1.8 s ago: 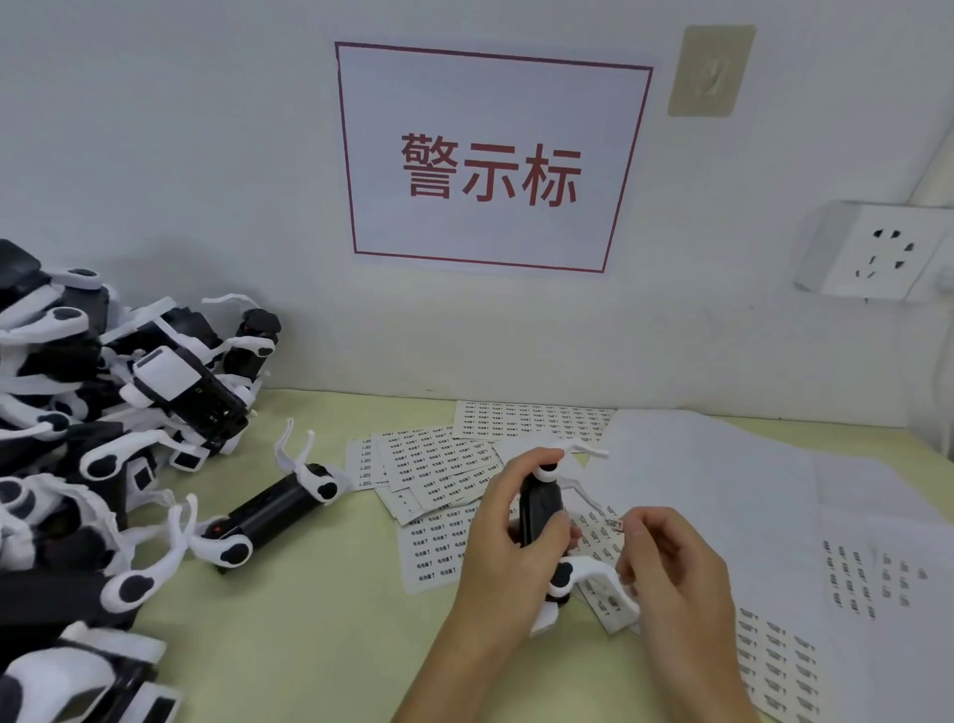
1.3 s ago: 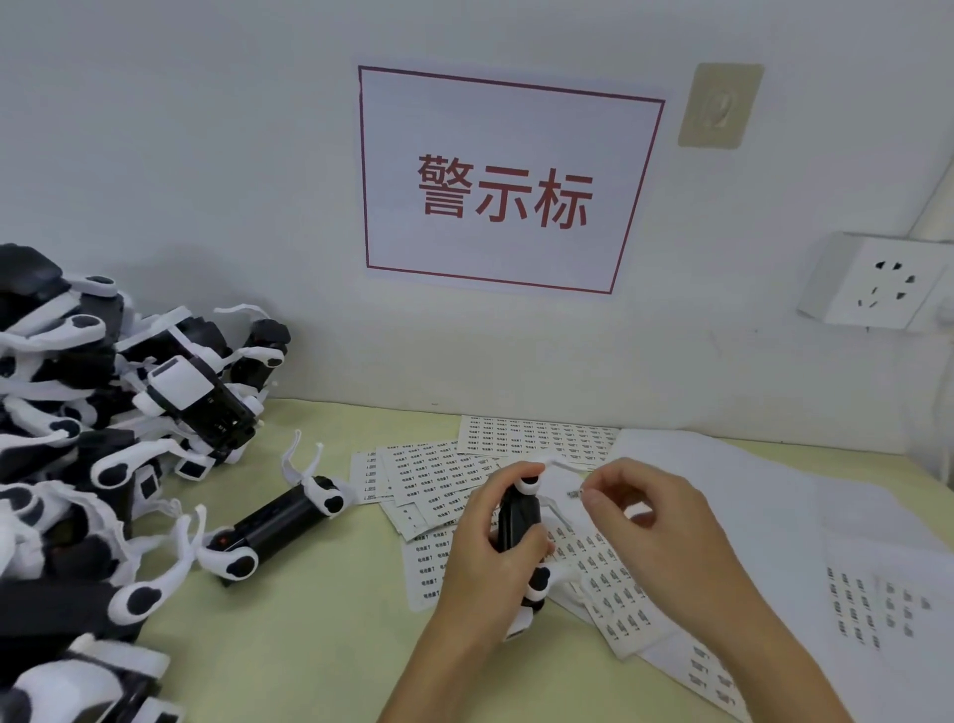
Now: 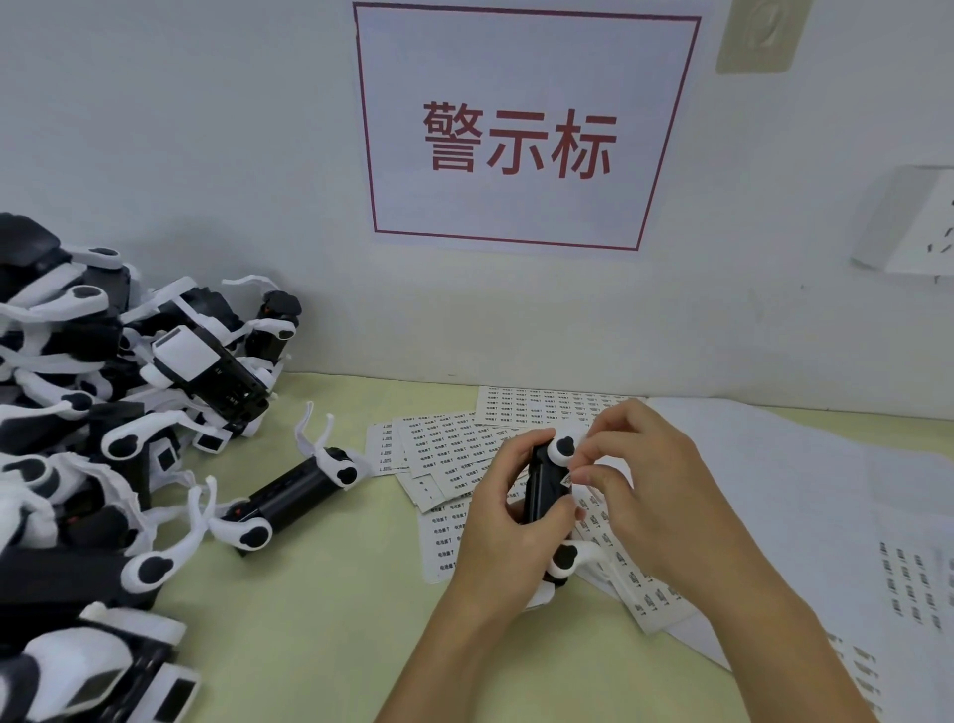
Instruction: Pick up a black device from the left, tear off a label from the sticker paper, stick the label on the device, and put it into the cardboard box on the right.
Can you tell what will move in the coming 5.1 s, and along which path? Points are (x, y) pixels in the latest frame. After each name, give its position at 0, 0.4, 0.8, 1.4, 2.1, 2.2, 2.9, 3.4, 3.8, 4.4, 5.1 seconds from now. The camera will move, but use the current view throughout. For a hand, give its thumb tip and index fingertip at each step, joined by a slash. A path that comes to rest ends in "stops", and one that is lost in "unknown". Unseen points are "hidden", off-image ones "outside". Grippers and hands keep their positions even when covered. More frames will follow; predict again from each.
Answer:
black and white robot dog toy: (549, 504) (548, 504) (548, 504) (547, 504) (546, 506) (546, 506) (542, 503) (540, 500) (526, 500) (530, 510) (532, 512)
small white label: (568, 480) (566, 483) (565, 482) (564, 480) hidden hidden hidden (549, 474) (527, 470) (533, 479) (536, 481)
left hand: (569, 496)/(563, 435) (570, 496)/(562, 436) (564, 491)/(564, 439) (570, 483)/(561, 438) (573, 489)/(564, 441) (572, 489)/(565, 441) (567, 490)/(566, 443) (551, 481)/(547, 434) (539, 474)/(524, 435) (532, 477)/(530, 449) (541, 481)/(535, 447)
right hand: (578, 464)/(569, 481) (573, 468)/(562, 484) (574, 467)/(561, 484) (575, 467)/(560, 483) (574, 471)/(564, 478) (572, 470)/(562, 477) (569, 468)/(562, 475) (565, 453)/(564, 454) (555, 470)/(561, 429) (541, 482)/(535, 444) (559, 488)/(535, 449)

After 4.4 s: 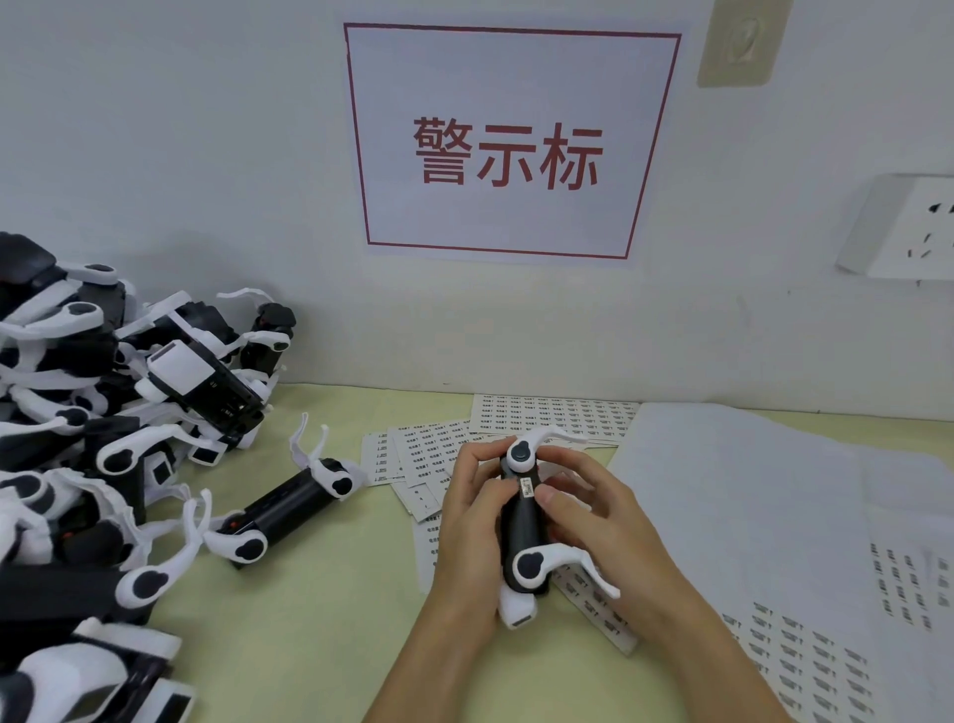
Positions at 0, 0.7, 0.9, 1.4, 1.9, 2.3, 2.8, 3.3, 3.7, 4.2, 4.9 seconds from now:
black and white robot dog toy: (523, 517) (526, 519) (525, 519) (529, 520) (529, 523) (531, 524) (534, 526) (537, 529) (538, 529) (539, 525) (560, 463)
small white label: (526, 486) (529, 488) (530, 489) (532, 490) (532, 490) (539, 495) (540, 497) (545, 500) hidden hidden hidden
left hand: (525, 484)/(523, 457) (533, 489)/(528, 455) (529, 490)/(526, 455) (535, 497)/(531, 452) (544, 496)/(532, 457) (535, 514)/(538, 456) (535, 512)/(539, 456) (540, 513)/(546, 459) (540, 512)/(551, 461) (539, 507)/(553, 450) (568, 487)/(542, 442)
right hand: (534, 489)/(528, 452) (551, 495)/(528, 457) (553, 489)/(527, 455) (556, 483)/(533, 453) (557, 487)/(531, 453) (544, 491)/(529, 450) (546, 503)/(527, 453) (542, 511)/(524, 465) (544, 499)/(524, 468) (547, 490)/(527, 460) (570, 446)/(600, 412)

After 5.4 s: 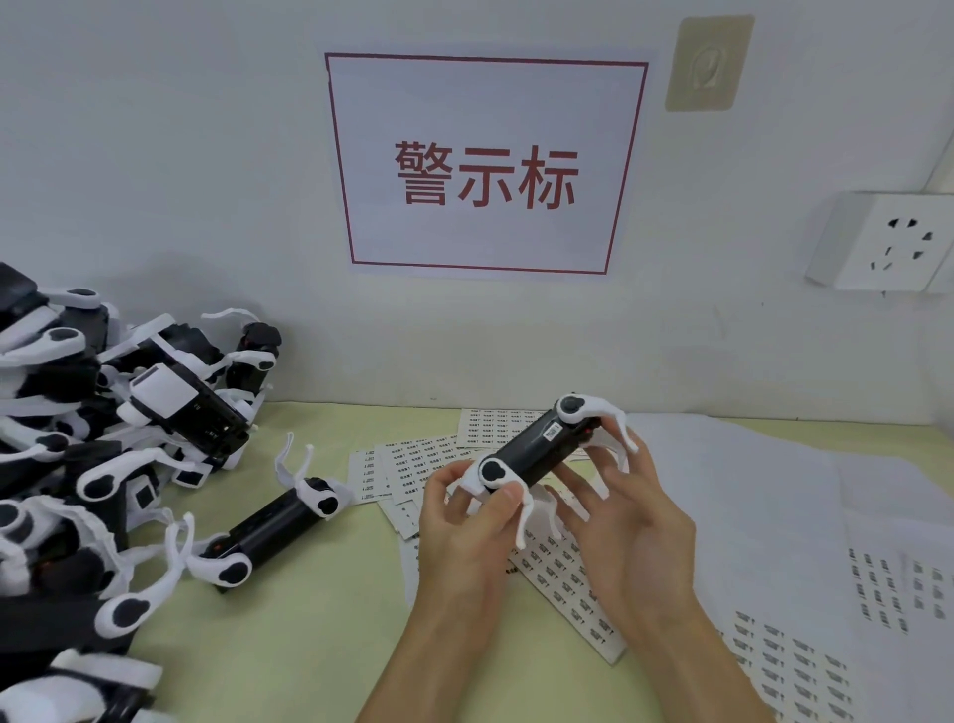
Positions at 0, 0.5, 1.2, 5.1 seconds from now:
black and white robot dog toy: (534, 447) (523, 466) (530, 475) hidden
small white label: (553, 432) (544, 466) (550, 488) hidden
left hand: (524, 490)/(485, 462) (485, 492)/(464, 445) (486, 477)/(473, 423) unknown
right hand: (598, 471)/(590, 418) (599, 459)/(566, 436) (581, 470)/(572, 456) unknown

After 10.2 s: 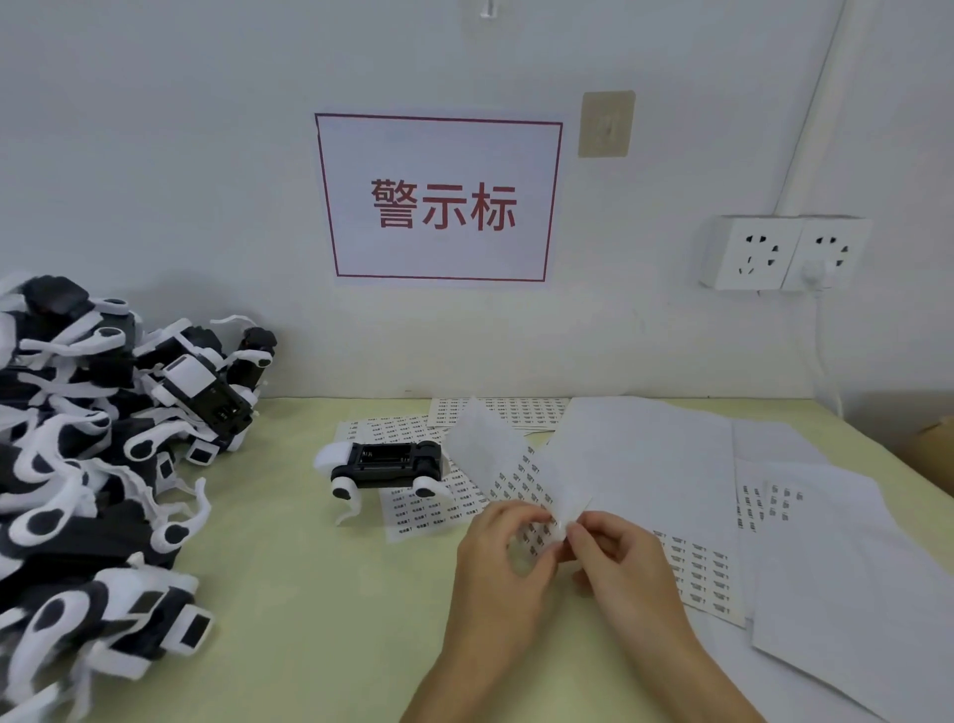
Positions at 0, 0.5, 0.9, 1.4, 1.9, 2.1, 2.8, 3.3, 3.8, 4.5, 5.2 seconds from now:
narrow sticker sheet: (516, 470) (511, 485) (510, 486) (493, 483) (500, 485) (501, 486) (506, 494) stops
small white label: hidden hidden hidden hidden hidden hidden hidden (511, 512) (511, 515) (533, 522) (538, 526)
left hand: (559, 541)/(558, 520) (560, 541)/(558, 526) (557, 537)/(558, 533) (523, 530)/(530, 539) (532, 530)/(538, 534) (527, 528)/(538, 533) (516, 518)/(522, 527) (508, 512)/(515, 517) (506, 516)/(519, 519) (525, 523)/(536, 530) (533, 526)/(543, 533)
right hand: (568, 529)/(555, 542) (563, 536)/(554, 556) (561, 539)/(546, 555) (533, 533)/(519, 549) (541, 530)/(532, 549) (546, 532)/(539, 554) (563, 518)/(554, 517) (569, 521)/(567, 489) (527, 569)/(492, 516) (549, 532)/(535, 534) (543, 528)/(540, 539)

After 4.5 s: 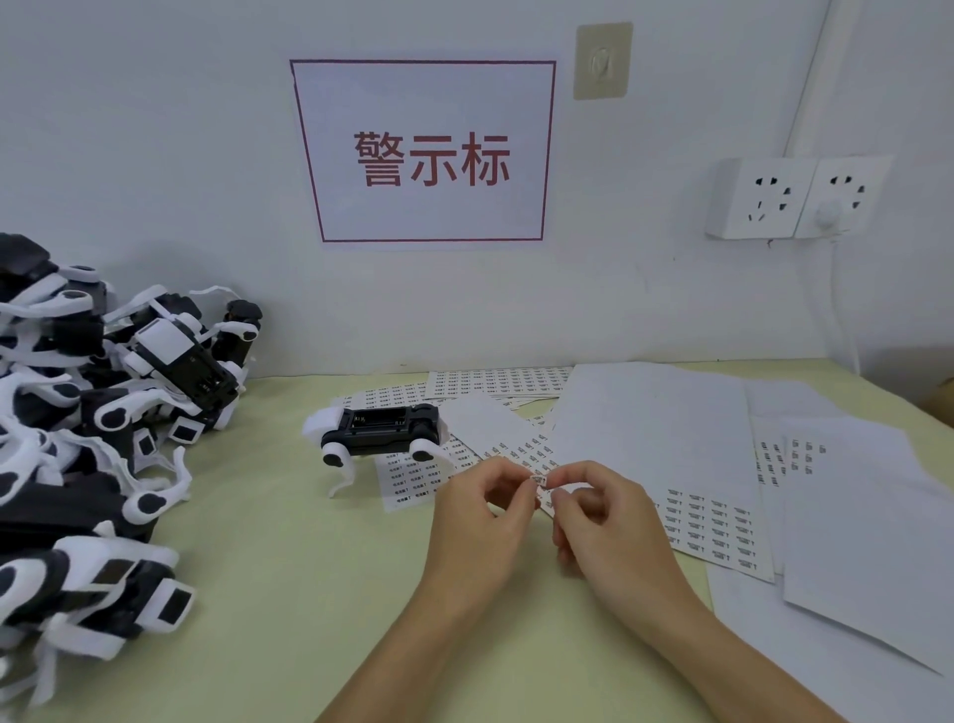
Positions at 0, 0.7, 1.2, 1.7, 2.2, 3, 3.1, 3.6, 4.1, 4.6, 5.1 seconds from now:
black and white robot dog toy: (382, 429) (382, 429) (382, 429) (402, 428) (429, 426) (425, 436) (435, 438) (447, 446) stops
small white label: (540, 482) (545, 486) (552, 481) (550, 480) (550, 481) (548, 480) (543, 481) (464, 441) (474, 430) (466, 435) (467, 434)
left hand: (531, 484)/(544, 490) (540, 487)/(552, 493) (362, 450)/(316, 393) (394, 447)/(357, 424) (408, 424)/(419, 437) (442, 434)/(412, 397) (454, 441)/(422, 386) (463, 457)/(448, 383) (468, 460)/(455, 386) (472, 456)/(456, 386) (474, 456)/(456, 386)
right hand: (558, 492)/(543, 493) (551, 488)/(548, 498) (556, 485)/(553, 499) (553, 485)/(550, 501) (552, 487)/(549, 500) (548, 488)/(547, 499) (545, 491)/(542, 501) (464, 438)/(471, 445) (476, 421)/(475, 432) (467, 415)/(466, 427) (472, 418)/(466, 428)

